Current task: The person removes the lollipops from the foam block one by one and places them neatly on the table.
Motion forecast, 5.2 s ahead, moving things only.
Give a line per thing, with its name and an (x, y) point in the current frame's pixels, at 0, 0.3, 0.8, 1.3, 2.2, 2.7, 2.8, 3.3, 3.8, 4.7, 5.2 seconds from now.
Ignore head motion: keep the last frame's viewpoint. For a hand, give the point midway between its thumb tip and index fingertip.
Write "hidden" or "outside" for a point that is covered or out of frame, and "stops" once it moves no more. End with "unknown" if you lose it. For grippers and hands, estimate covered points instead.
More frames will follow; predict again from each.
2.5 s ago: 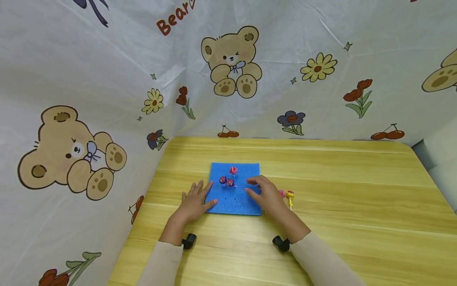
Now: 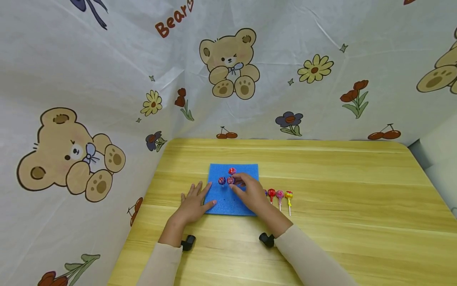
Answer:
purple lollipop: (231, 181) (234, 181) (246, 180) (263, 179) (296, 182) (300, 188) (300, 189) (299, 193) (297, 196) stops
right hand: (233, 182) (237, 181) (249, 181) (266, 180) (300, 183) (305, 187) (305, 189) (304, 193) (302, 197) stops

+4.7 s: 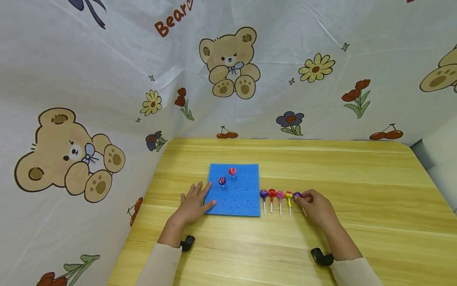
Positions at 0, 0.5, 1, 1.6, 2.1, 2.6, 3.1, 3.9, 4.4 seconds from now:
right hand: (303, 198) (305, 199) (303, 187) (289, 187) (268, 188) (251, 187) (236, 186) (224, 182) (223, 183)

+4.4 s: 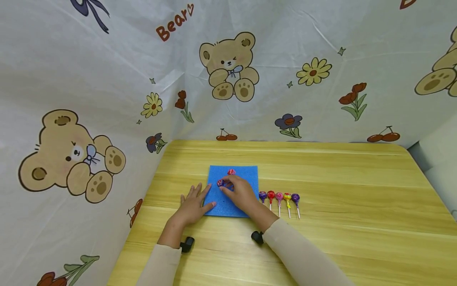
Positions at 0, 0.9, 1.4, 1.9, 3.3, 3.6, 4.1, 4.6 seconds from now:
purple lollipop: (220, 184) (223, 180) (233, 179) (247, 180) (296, 180) (301, 182) (306, 190) (306, 197)
right hand: (223, 184) (226, 181) (236, 181) (250, 181) (300, 180) (305, 182) (311, 189) (311, 196)

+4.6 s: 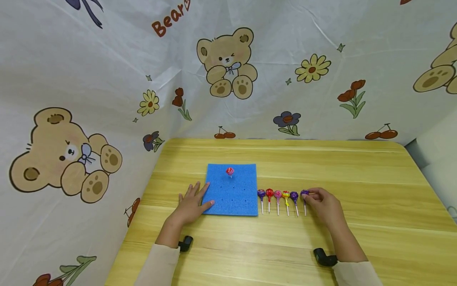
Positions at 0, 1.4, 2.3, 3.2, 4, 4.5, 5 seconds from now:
right hand: (309, 194) (309, 197) (301, 185) (269, 182) (244, 178) (234, 174) (232, 173)

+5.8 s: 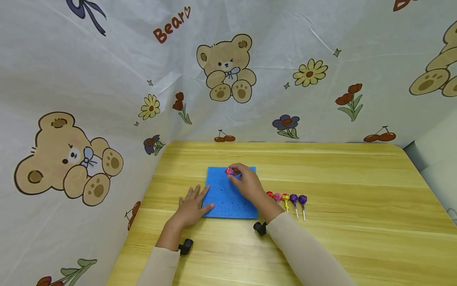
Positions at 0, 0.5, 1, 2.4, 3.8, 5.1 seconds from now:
pink lollipop: (229, 172) (232, 171) (240, 172) (282, 175) (313, 189) hidden
right hand: (231, 172) (234, 171) (242, 172) (285, 175) (317, 186) unknown

